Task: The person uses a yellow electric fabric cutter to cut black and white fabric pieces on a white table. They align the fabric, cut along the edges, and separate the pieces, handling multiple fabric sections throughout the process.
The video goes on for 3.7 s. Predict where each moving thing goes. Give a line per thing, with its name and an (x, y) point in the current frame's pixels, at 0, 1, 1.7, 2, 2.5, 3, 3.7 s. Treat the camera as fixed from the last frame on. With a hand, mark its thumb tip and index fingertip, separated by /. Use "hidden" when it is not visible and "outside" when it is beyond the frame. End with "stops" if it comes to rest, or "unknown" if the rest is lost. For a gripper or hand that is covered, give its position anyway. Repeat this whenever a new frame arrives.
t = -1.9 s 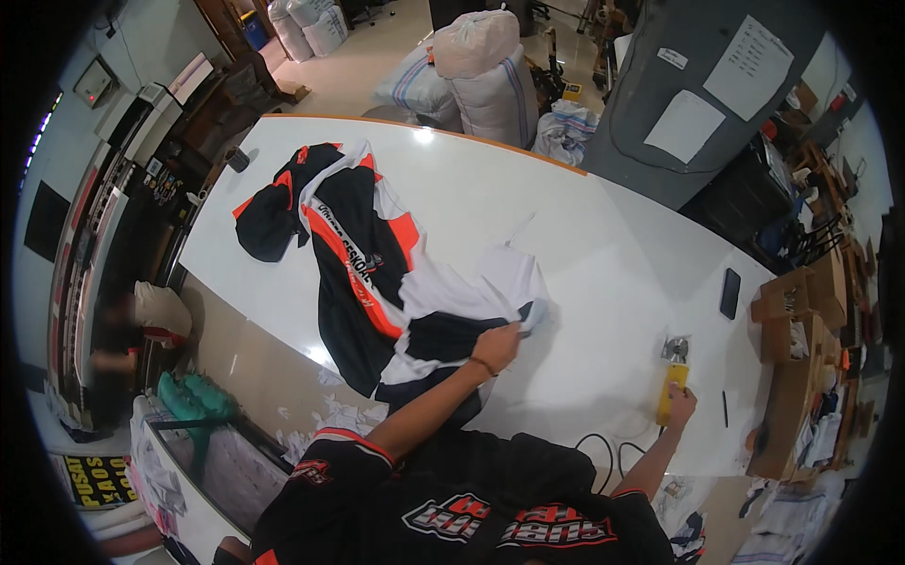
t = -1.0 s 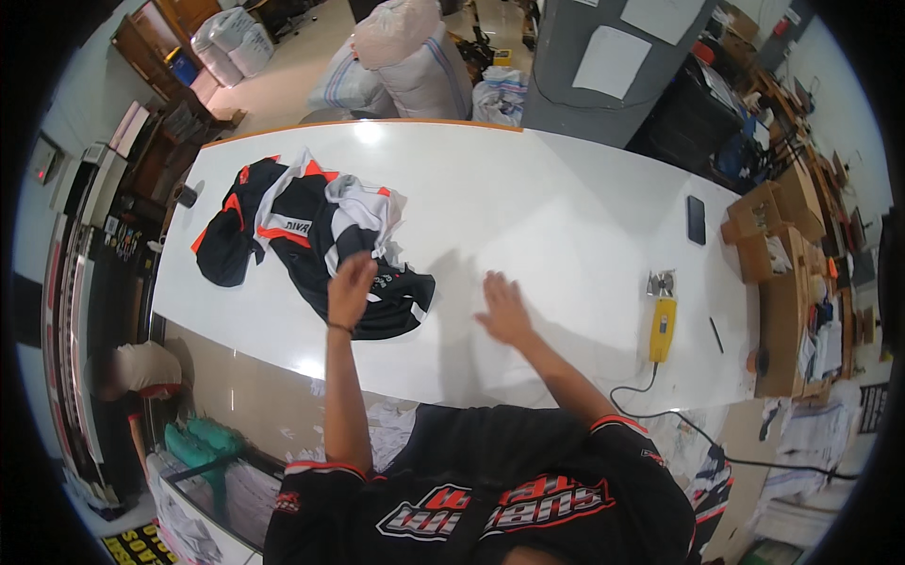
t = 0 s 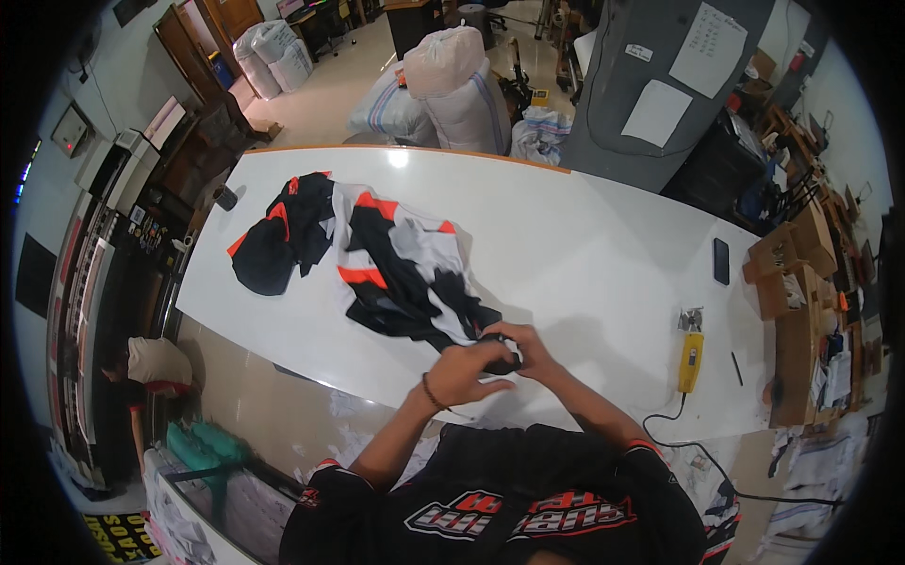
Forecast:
yellow electric fabric cutter: (690, 355) (690, 355) (690, 355) (690, 355) (690, 355) (718, 342) (687, 366)
black, white and orange printed jersey fabric: (403, 275) (501, 264) (505, 264) (490, 258) (463, 296) stops
left hand: (494, 367)/(496, 348) (300, 107)/(313, 105) (273, 318)/(267, 296) (310, 344)/(314, 326) (408, 344)/(394, 327) (436, 367)/(398, 334) (459, 408)/(408, 377)
right hand: (492, 359)/(484, 332) (731, 204)/(720, 191) (718, 354)/(720, 326) (675, 353)/(675, 328) (694, 356)/(703, 357) (683, 356)/(679, 361) (657, 384)/(676, 375)

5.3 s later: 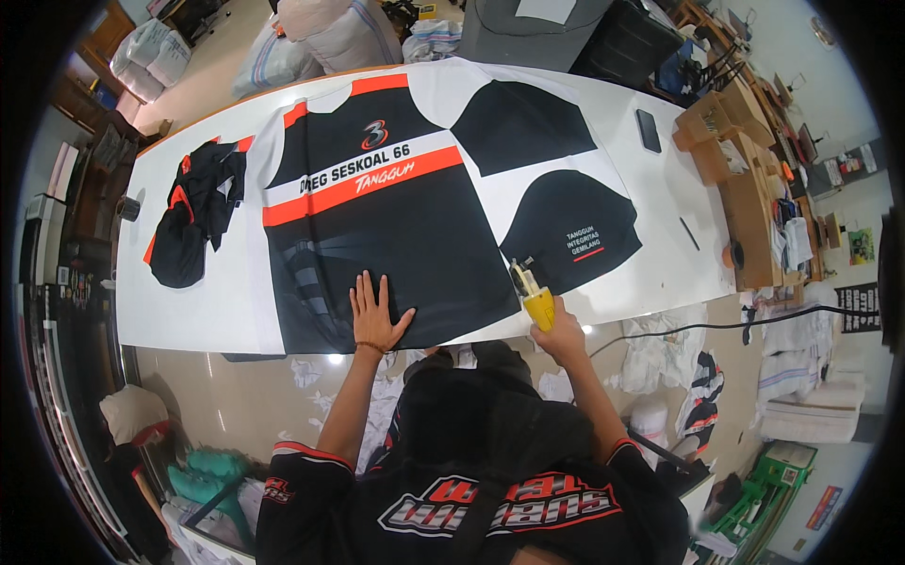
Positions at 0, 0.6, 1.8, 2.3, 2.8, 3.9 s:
yellow electric fabric cutter: (536, 301) (513, 236) (462, 125) (463, 109) (460, 105) (418, 91)
right hand: (535, 325)/(552, 304) (517, 269)/(535, 248) (479, 165)/(496, 146) (489, 151)/(498, 128) (492, 150)/(496, 124) (447, 127)/(463, 109)

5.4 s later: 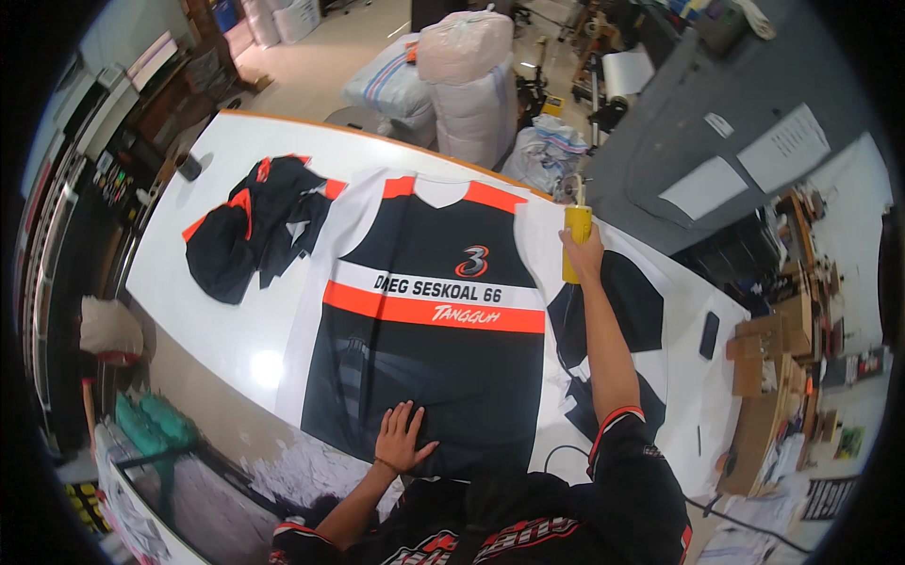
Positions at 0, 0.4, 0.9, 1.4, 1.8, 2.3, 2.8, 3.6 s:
yellow electric fabric cutter: (577, 225) (641, 359) (653, 467) (652, 470) (655, 444) (647, 357) (648, 361) (673, 427)
black, white and orange printed jersey fabric: (431, 325) (417, 314) (345, 279) (374, 283) stops
white fabric with two black sleeve panels: (615, 332) (615, 332) (615, 332) (615, 332) (505, 343) (520, 376) (508, 366) (501, 369)
left hand: (435, 443)/(421, 409) (373, 363)/(368, 355) (431, 342)/(430, 331) (499, 455)/(513, 432) (388, 379)/(368, 367) (513, 484)/(491, 460) (474, 364)/(439, 341) (435, 405)/(405, 372)
right hand: (563, 234)/(582, 226) (627, 372)/(640, 358) (641, 485)/(650, 479) (641, 480)/(648, 475) (648, 454)/(650, 448) (641, 368)/(639, 364) (645, 365)/(639, 363) (671, 431)/(666, 431)

